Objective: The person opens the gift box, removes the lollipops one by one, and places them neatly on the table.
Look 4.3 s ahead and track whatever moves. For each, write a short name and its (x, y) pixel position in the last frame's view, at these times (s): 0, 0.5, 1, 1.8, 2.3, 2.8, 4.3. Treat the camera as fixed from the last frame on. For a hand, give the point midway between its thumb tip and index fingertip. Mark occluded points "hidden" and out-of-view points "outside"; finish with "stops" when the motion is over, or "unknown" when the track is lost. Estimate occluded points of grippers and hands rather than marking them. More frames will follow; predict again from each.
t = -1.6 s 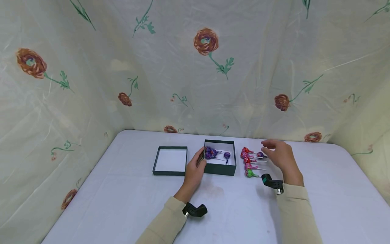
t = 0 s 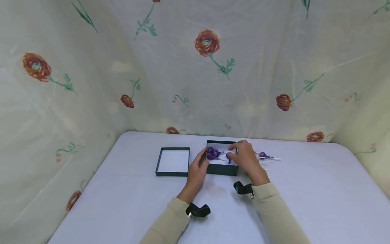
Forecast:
purple lollipop: (229, 157) (230, 157) (229, 156) (228, 152) (228, 146) (236, 142) (265, 157)
right hand: (230, 150) (231, 151) (232, 153) (230, 150) (230, 144) (237, 140) (263, 154)

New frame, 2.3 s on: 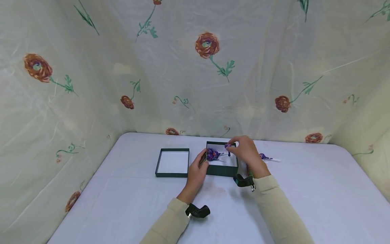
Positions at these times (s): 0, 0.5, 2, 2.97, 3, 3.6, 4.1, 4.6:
purple lollipop: (228, 147) (235, 143) (265, 157) (264, 160) (264, 160) (264, 160) (264, 159) hidden
right hand: (230, 145) (237, 141) (263, 155) (263, 158) (263, 158) (264, 157) (260, 156) (255, 152)

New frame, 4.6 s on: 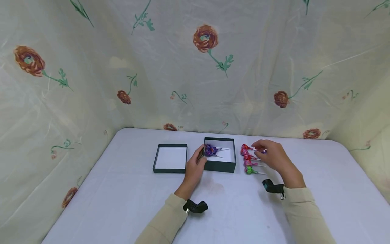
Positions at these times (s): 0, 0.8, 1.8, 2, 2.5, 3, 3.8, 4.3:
right hand: (253, 148) (233, 144) (212, 146) (212, 146) (211, 149) stops

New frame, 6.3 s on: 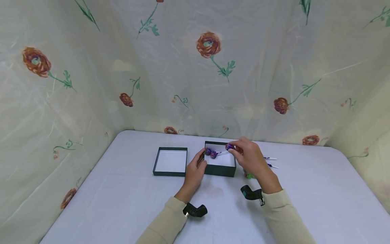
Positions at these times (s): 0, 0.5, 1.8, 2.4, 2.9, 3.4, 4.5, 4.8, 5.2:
purple lollipop: (230, 147) (245, 150) (262, 160) (262, 163) (262, 165) stops
right hand: (231, 147) (246, 149) (262, 158) (262, 161) (262, 163) (261, 163) (260, 162) (258, 159) (254, 155)

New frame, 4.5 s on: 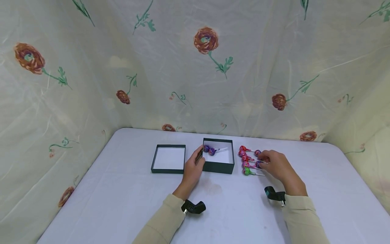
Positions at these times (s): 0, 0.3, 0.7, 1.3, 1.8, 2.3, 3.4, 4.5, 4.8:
right hand: (258, 158) (256, 156) (252, 152) (237, 144) (223, 141) (216, 143) (214, 150) stops

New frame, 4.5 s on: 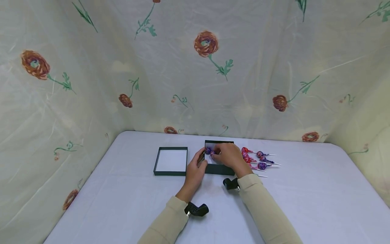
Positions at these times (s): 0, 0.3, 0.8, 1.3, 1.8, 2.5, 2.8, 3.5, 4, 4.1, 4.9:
purple lollipop: (214, 153) (214, 151) (216, 146) (218, 142) (225, 140) (250, 149) (256, 155) (268, 166) (266, 169) stops
right hand: (216, 152) (217, 150) (218, 145) (220, 141) (226, 139) (250, 148) (256, 154) (264, 165) (265, 167) stops

